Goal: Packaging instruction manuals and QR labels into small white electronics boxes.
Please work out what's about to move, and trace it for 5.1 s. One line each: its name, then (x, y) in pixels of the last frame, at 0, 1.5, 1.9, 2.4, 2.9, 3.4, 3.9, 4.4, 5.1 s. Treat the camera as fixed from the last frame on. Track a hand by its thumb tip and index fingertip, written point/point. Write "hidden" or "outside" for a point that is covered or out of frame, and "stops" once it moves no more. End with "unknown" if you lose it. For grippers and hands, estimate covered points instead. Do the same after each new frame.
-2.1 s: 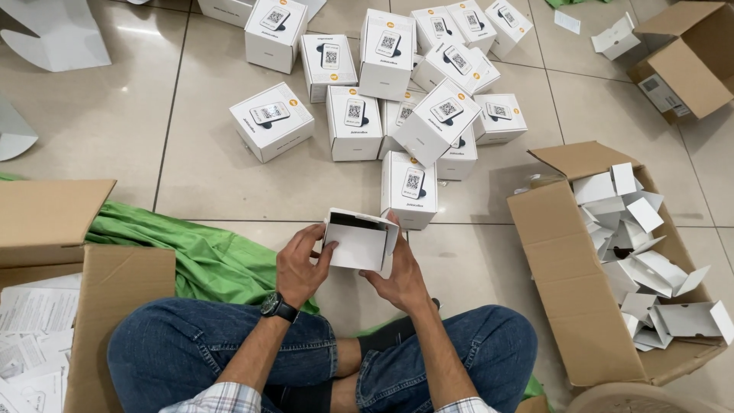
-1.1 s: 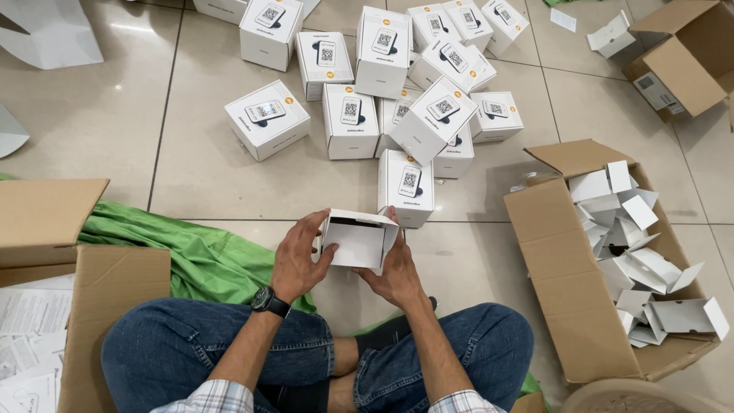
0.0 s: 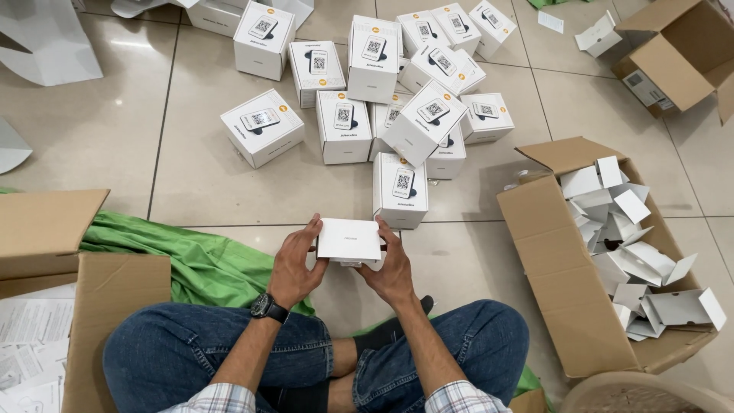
white QR-printed product box: (350, 242) (344, 234) (339, 238) (332, 246) (328, 153) (357, 111) stops
open white box with lid flaps: hidden hidden hidden hidden hidden hidden outside outside (57, 117)
left hand: (322, 256)/(320, 221) (334, 266)/(309, 215) (329, 251)/(304, 224) (320, 243)/(303, 234) (312, 168)/(299, 158) (346, 132)/(327, 115) (135, 172)/(103, 151) (68, 138)/(30, 125) (206, 147)/(159, 136)
right hand: (352, 265)/(379, 228) (352, 263)/(379, 217) (364, 244)/(365, 228) (363, 246)/(361, 242) (322, 298)/(343, 245) (322, 299)/(343, 244) (285, 282)/(274, 240) (263, 262)/(230, 225) (260, 260)/(232, 224)

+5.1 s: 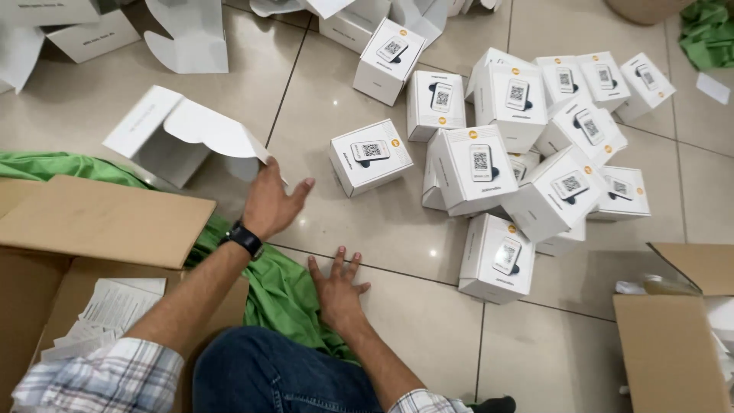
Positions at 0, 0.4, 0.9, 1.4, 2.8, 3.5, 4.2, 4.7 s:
white QR-printed product box: (474, 169) (474, 169) (474, 169) (474, 169) (465, 144) (471, 92) stops
open white box with lid flaps: (183, 138) (353, 261) (455, 370) (408, 315) (407, 298) stops
white QR-printed product box: (370, 156) (370, 156) (370, 156) (370, 156) (370, 156) (380, 157) (422, 124) (413, 118)
white QR-printed product box: (556, 193) (556, 193) (556, 193) (556, 193) (547, 132) (543, 107) stops
white QR-printed product box: (435, 184) (435, 184) (435, 184) (435, 184) (444, 146) (478, 141) (481, 143) (463, 137)
white QR-printed product box: (523, 168) hidden hidden hidden (506, 173) (512, 154) stops
left hand: (311, 183)/(267, 159) (441, 328)/(389, 265) (472, 380)/(450, 301) (404, 363)/(395, 305) (400, 338)/(373, 288) (394, 339)/(373, 293) (397, 338)/(372, 293) (395, 338)/(389, 292)
right hand: (331, 306)/(312, 258) (377, 320)/(422, 265) (466, 322)/(462, 323) (462, 314)/(490, 304) (432, 210)/(443, 175) (364, 216)/(348, 194) (459, 186)/(455, 154) (472, 270)/(448, 272)

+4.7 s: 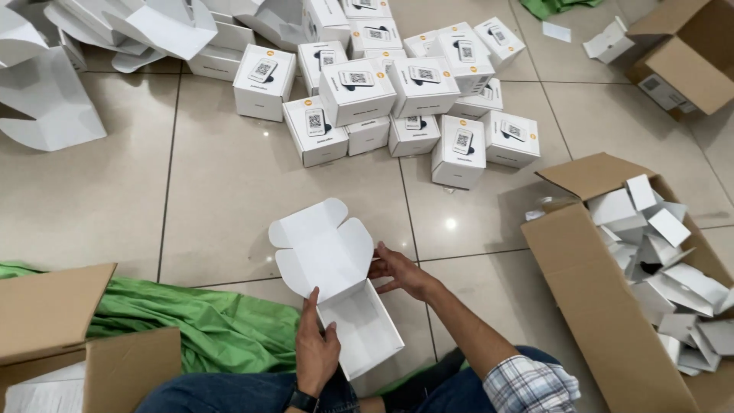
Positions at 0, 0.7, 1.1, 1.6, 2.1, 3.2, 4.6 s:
open white box with lid flaps: (341, 291) (369, 271) (372, 263) stops
left hand: (332, 327)/(312, 288) (340, 336)/(332, 309) outside outside outside outside outside
right hand: (380, 242)/(368, 253) (384, 298)/(409, 274) (301, 353)/(309, 327) outside outside outside outside

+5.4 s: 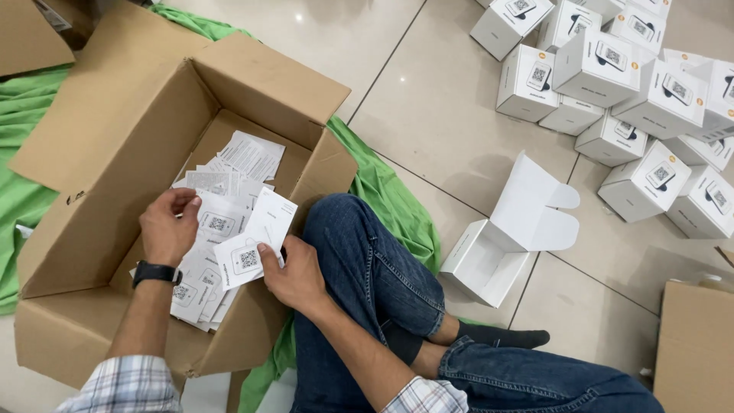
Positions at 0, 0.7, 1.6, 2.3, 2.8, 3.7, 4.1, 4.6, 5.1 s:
QR code leaflet: (243, 259) (242, 254) (473, 276) (470, 247) (472, 256) (467, 250) (482, 267) (474, 250) (478, 279)
white manual with round logo: (271, 220) (270, 220) (513, 249) (520, 264) (517, 262) (510, 281) (481, 283) (493, 256) (492, 278)
left hand: (200, 202)/(196, 196) (218, 197)/(216, 193) (478, 257)/(479, 251) (464, 237)/(464, 234) (480, 252)/(479, 242) (472, 237)/(472, 231) (476, 263)/(482, 261) (473, 246)/(473, 237) (477, 258)/(477, 250)
right hand: (262, 247)/(266, 249) (261, 245)/(260, 256) (509, 262)/(493, 271) (512, 273)/(506, 269) (505, 272)/(507, 266) (535, 275)/(536, 267) (502, 276)/(507, 276) (508, 271)/(498, 285) (504, 278)/(515, 263)

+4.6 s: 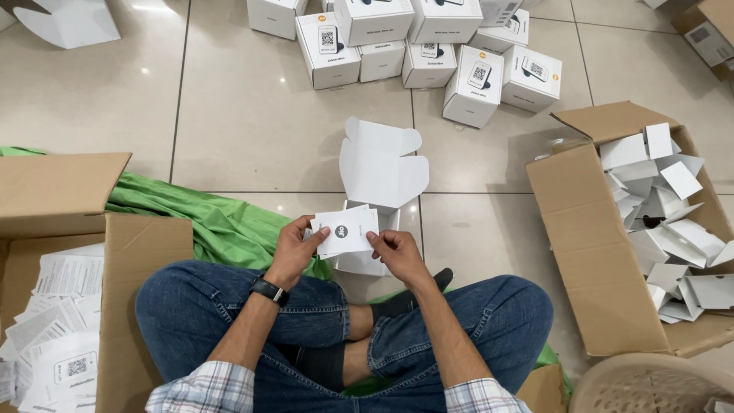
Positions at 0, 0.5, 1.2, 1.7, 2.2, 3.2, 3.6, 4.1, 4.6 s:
open white box with lid flaps: (378, 195) (378, 195) (378, 195) (378, 195) (384, 210) (383, 203) stops
QR code leaflet: (335, 233) (350, 258) (371, 244) (357, 244) hidden hidden hidden hidden hidden
white manual with round logo: (347, 231) (355, 252) (377, 242) (368, 241) (365, 245) (360, 239) (356, 246) (372, 234) (372, 234)
small white label: hidden hidden (329, 235) (344, 250) (343, 248) (337, 239) (339, 241) (366, 236) hidden
left hand: (328, 231)/(328, 222) (337, 241)/(338, 231) (330, 237)/(331, 226) (349, 256)/(349, 245) (348, 253)/(347, 242) (335, 252)/(337, 231) (339, 250)/(339, 232) (360, 247)/(368, 231) (373, 264)/(368, 250)
right hand: (369, 235)/(371, 251) (365, 246)/(371, 225) (387, 244)/(395, 237) (370, 249)/(379, 251) (365, 267)/(372, 256) (361, 274)/(355, 249) (359, 271)/(357, 248) (393, 237)/(402, 228) (392, 235)/(398, 229)

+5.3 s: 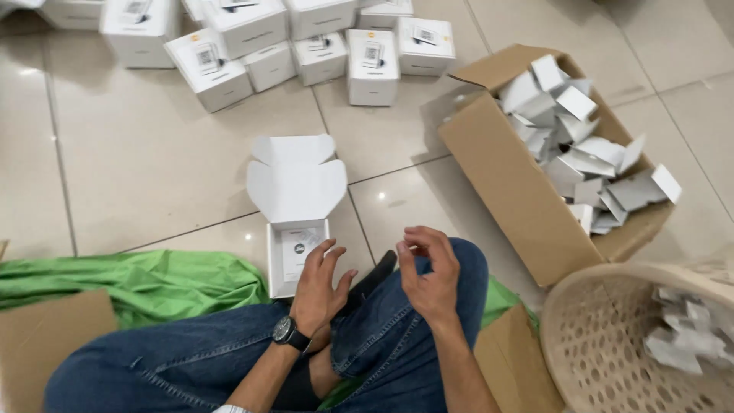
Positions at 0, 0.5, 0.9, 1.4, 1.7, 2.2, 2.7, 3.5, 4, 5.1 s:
white slotted cardboard insert: hidden (682, 331) (664, 329) (673, 334) (620, 324) (409, 247) (268, 239) (267, 317) (288, 257) (279, 243)
left hand: (353, 275)/(344, 249) (531, 280)/(540, 260) (536, 281)/(545, 259) (531, 274)/(539, 253) (534, 283)/(540, 259) (391, 286)/(382, 234) (266, 263)/(264, 253) (267, 294)/(269, 289) (244, 250)/(243, 242) (279, 275)/(288, 266)
right hand: (403, 244)/(408, 235) (591, 324)/(602, 323) (603, 319)/(638, 314) (654, 333)/(689, 347) (622, 350)/(636, 346) (428, 260)/(435, 238) (323, 230)/(327, 226) (291, 294)/(294, 282) (316, 249)/(310, 247) (308, 250)/(317, 242)

